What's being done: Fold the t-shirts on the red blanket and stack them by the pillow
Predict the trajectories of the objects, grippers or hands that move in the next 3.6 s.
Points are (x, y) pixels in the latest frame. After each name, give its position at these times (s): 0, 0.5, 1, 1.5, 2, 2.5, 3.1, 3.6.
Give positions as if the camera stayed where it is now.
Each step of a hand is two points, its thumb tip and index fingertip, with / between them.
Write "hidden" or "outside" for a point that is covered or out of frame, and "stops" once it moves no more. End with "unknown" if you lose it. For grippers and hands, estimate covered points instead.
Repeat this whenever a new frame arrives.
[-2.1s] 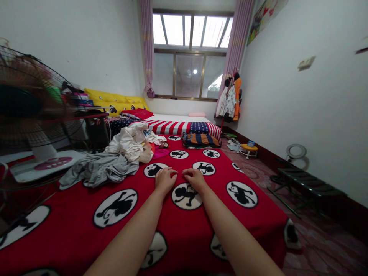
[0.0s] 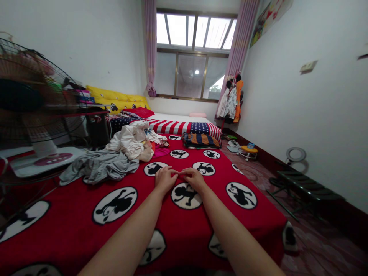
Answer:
right hand: (184, 177)/(178, 174) (183, 177)/(178, 174) (184, 177)/(178, 174) (184, 177)/(179, 174) (184, 177)/(179, 174) (184, 177)/(178, 174) (183, 177)/(179, 174) (186, 172)/(184, 168)

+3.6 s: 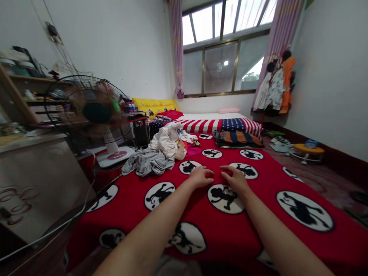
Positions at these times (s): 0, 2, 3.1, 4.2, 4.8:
gray t-shirt: (148, 163) (211, 174) (210, 165) (213, 164) (216, 166)
right hand: (221, 172)/(219, 168) (252, 162)/(255, 160) (233, 167)/(235, 161) (249, 164)/(248, 163) (266, 160)/(267, 161)

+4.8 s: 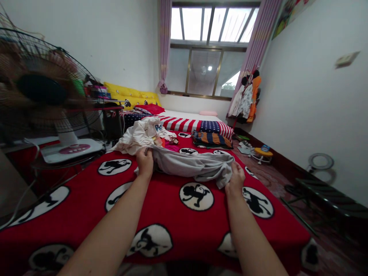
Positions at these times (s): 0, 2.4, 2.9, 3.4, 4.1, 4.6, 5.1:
gray t-shirt: (190, 165) (197, 175) (195, 187) (199, 138) (192, 152) (198, 152) (194, 171)
left hand: (150, 148)/(154, 149) (133, 175)/(139, 182) (126, 196)/(127, 204) (153, 109)/(156, 105) (192, 174)/(194, 176) (189, 149)/(198, 157) (177, 165)/(173, 160)

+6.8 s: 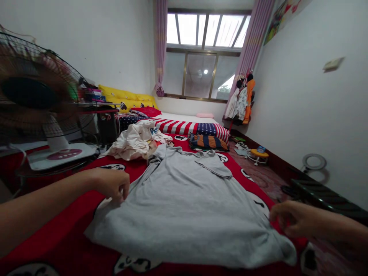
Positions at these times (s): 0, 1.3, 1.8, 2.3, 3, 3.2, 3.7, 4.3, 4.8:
gray t-shirt: (189, 209) (192, 194) (194, 189) (188, 184) (185, 181) (186, 183) (183, 190) (195, 201) (195, 200)
left hand: (124, 193)/(130, 194) (185, 157)/(183, 153) (186, 153)/(182, 149) (180, 147)/(176, 141) (175, 140)/(174, 140) (176, 142)/(175, 142) (181, 153)/(178, 152) (164, 180)/(164, 169) (164, 181)/(164, 170)

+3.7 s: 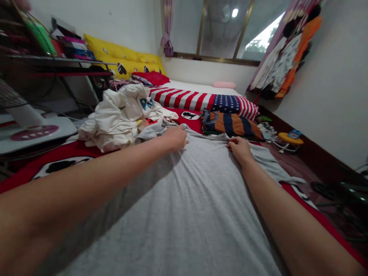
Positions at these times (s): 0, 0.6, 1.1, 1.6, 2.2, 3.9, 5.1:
gray t-shirt: (187, 199) (204, 237) (204, 234) (202, 244) (201, 243) (190, 240) (188, 242)
left hand: (188, 143)/(184, 140) (154, 196)/(157, 171) (153, 197)/(158, 174) (160, 200)/(164, 181) (168, 205)/(175, 179) (215, 90)/(211, 88) outside
right hand: (229, 144)/(227, 142) (287, 196)/(283, 194) (304, 206)/(302, 208) (321, 265)/outside (276, 219)/(270, 215) (230, 211)/(226, 210) (207, 158)/(212, 151)

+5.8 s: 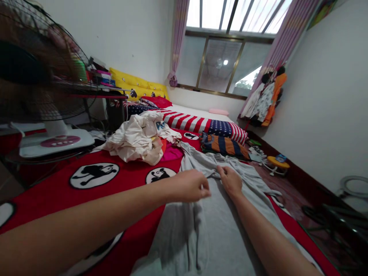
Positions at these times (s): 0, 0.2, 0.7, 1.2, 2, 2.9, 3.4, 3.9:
gray t-shirt: (216, 211) (212, 205) (209, 195) (202, 188) (201, 186) (222, 195) (222, 195) (217, 195)
left hand: (210, 197)/(207, 197) (194, 177)/(193, 162) (195, 181)/(194, 167) (185, 165)/(185, 157) (174, 162)/(178, 158) (169, 181)/(168, 183) (203, 199)/(207, 187) (203, 194)/(208, 179)
right hand: (219, 166)/(220, 171) (220, 165)/(220, 169) (223, 156)/(222, 155) (195, 146)/(196, 141) (196, 167)/(193, 166) (220, 230)/(212, 225) (269, 181)/(275, 188) unknown

